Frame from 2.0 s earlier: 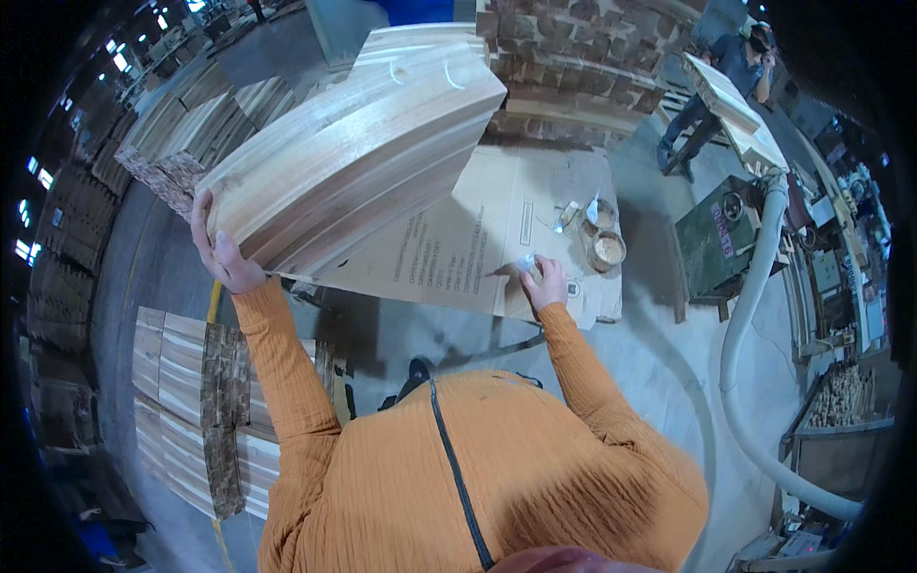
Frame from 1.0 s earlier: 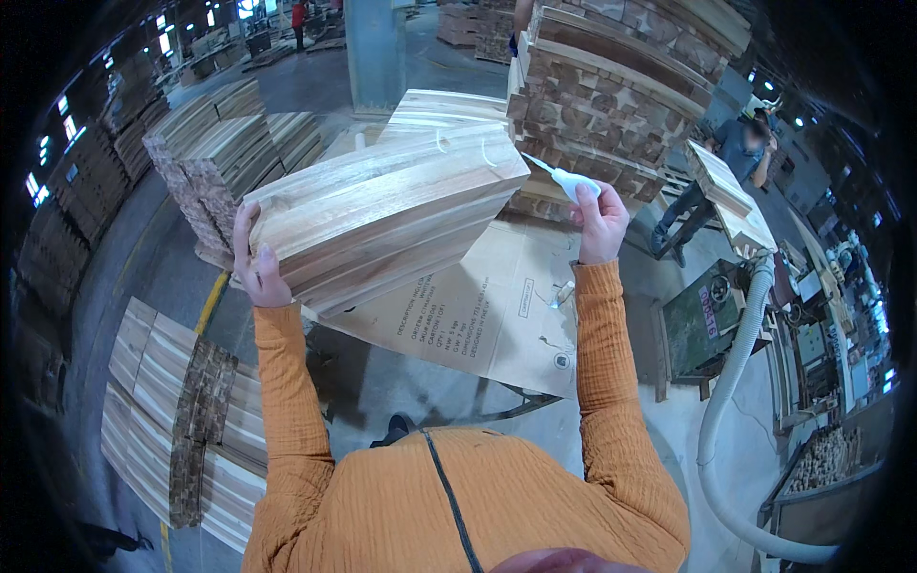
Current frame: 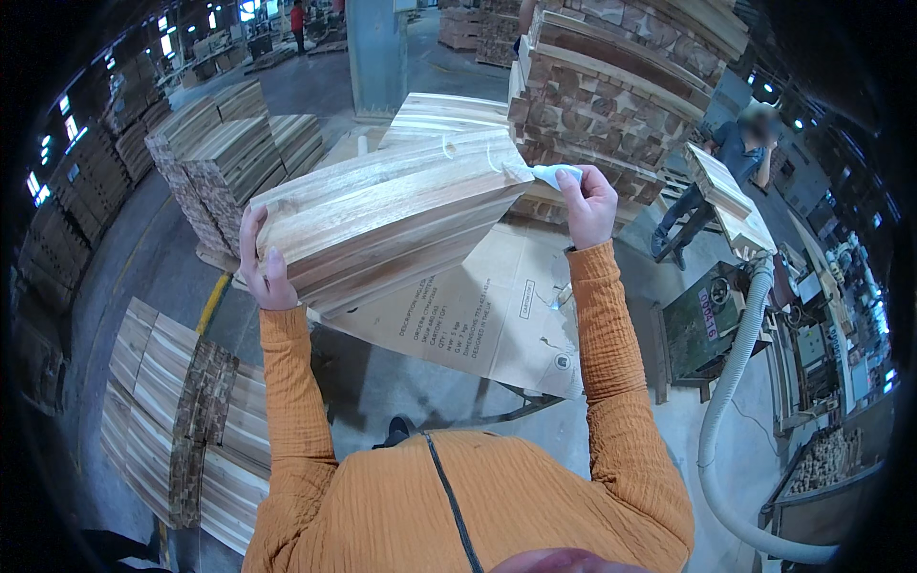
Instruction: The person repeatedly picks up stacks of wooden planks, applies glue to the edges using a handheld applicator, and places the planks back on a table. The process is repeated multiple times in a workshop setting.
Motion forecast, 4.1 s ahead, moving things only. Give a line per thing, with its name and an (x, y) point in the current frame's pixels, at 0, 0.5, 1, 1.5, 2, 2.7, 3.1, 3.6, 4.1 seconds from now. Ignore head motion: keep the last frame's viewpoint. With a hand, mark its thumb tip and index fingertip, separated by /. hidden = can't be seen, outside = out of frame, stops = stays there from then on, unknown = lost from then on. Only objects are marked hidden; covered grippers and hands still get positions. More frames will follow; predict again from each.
stack of curved wooden planks: (390, 219) (389, 219) (389, 220) (389, 220) (390, 219) (383, 207) stops
small white glue bottle with nozzle: (559, 176) (557, 177) (559, 175) (561, 178) (558, 178) (582, 320) (598, 360) stops
left hand: (276, 251)/(264, 208) (276, 251)/(263, 208) (275, 252)/(263, 208) (276, 252)/(262, 208) (275, 251)/(262, 207) (263, 215)/(258, 180) (247, 194)/(248, 163) (252, 201)/(250, 168) (260, 215)/(249, 177)
right hand: (562, 171)/(561, 174) (561, 171)/(560, 173) (565, 170)/(564, 174) (566, 171)/(563, 176) (564, 172)/(561, 176) (574, 325)/(576, 328) (590, 363)/(596, 365) (579, 359)/(593, 358) (605, 362)/(615, 352)

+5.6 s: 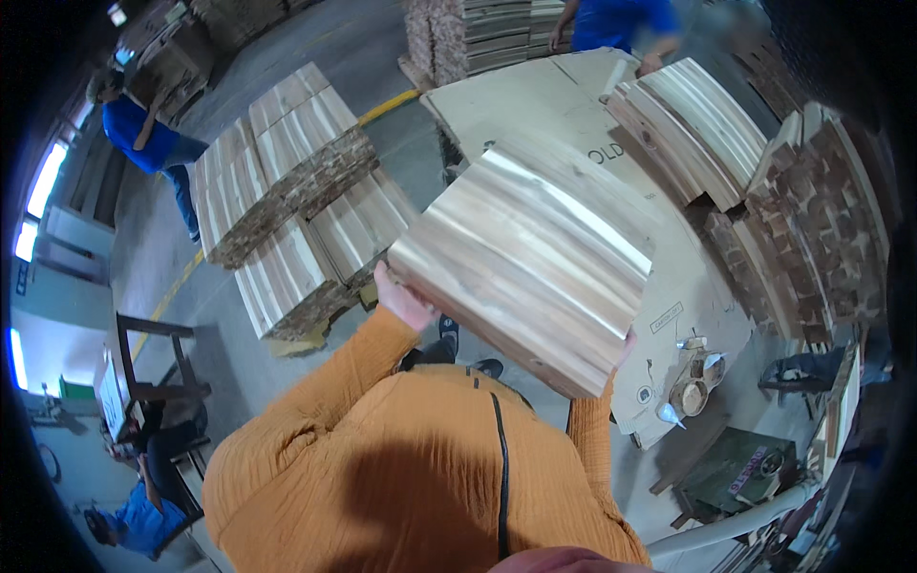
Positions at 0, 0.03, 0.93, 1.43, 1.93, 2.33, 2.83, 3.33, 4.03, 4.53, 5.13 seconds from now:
stack of curved wooden planks: (523, 265) (519, 272) (521, 231) (493, 247) (338, 293) (293, 305) (284, 282) (285, 262) (285, 262) (285, 262) hidden
left hand: (385, 259)/(423, 255) (389, 256)/(427, 256) (400, 235)/(428, 230) (381, 242)/(403, 241) (268, 289)/(281, 290) (241, 304)/(254, 314) (235, 283)/(248, 298) (234, 266)/(223, 269) (379, 297)/(387, 288) (503, 228)/(508, 226) (611, 57)/(600, 72)
right hand: (620, 330)/(608, 319) (619, 330)/(608, 319) (660, 238)/(639, 238) (632, 256)/(612, 248) (435, 287)/(423, 288) (363, 287)/(357, 291) (341, 273)/(335, 273) (343, 275)/(348, 279) (451, 338)/(456, 343) (574, 299)/(576, 298) (598, 275)/(600, 277)

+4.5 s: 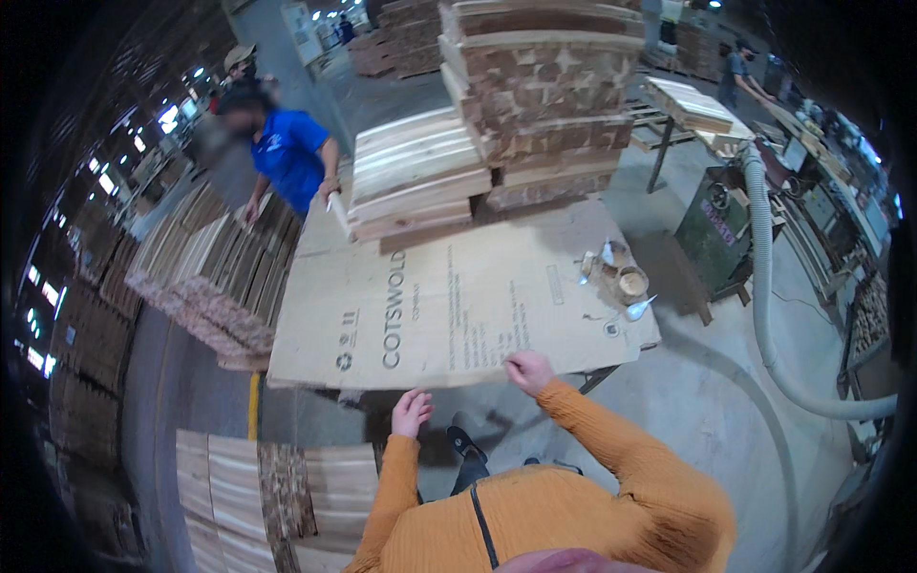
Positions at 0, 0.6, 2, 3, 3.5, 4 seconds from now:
stack of curved wooden planks: (415, 165) (415, 165) (387, 228) (381, 236) (373, 216) (417, 249)
left hand: (418, 393)/(420, 387) (329, 210)/(336, 225) (336, 292)/(343, 293) (307, 195)/(305, 192) (279, 238)/(258, 223) (283, 325)/(255, 287)
right hand: (508, 366)/(507, 363) (498, 334)/(500, 333) (508, 331)/(509, 329) (501, 334)/(505, 327) (505, 333)/(509, 324) (548, 357)/(543, 357)

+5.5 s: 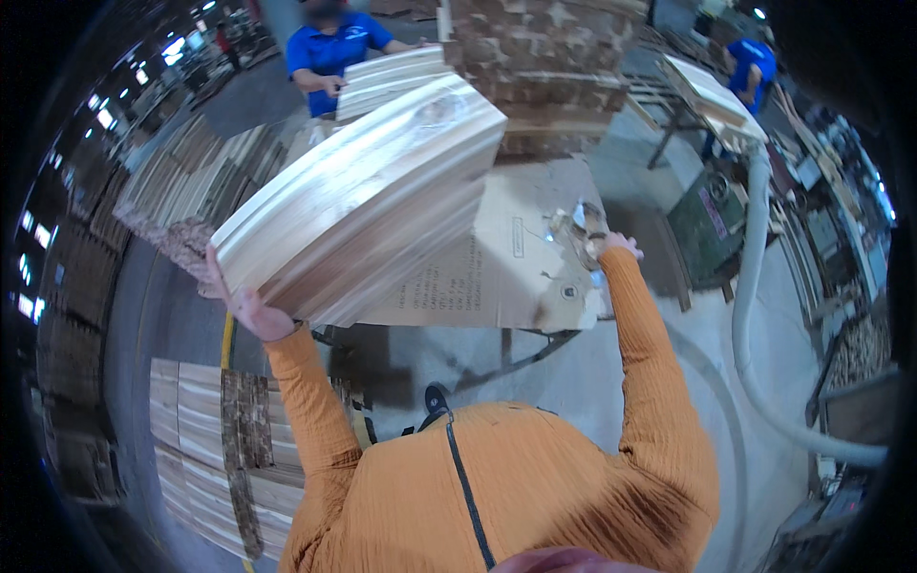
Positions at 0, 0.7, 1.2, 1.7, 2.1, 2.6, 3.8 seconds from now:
stack of curved wooden planks: (370, 208) (357, 216) (369, 222) (362, 223) stops
left hand: (245, 287)/(212, 244) (253, 299)/(217, 254) (268, 312)/(227, 262) (267, 309)/(224, 261) (266, 305)/(222, 259) (262, 307)/(224, 259) (262, 313)/(224, 261)
right hand: (603, 256)/(610, 242) (527, 119)/(527, 115) (473, 114)/(476, 95) (482, 106)/(470, 80) (488, 145)/(473, 115) (472, 159)/(459, 125) (470, 156)/(471, 111)

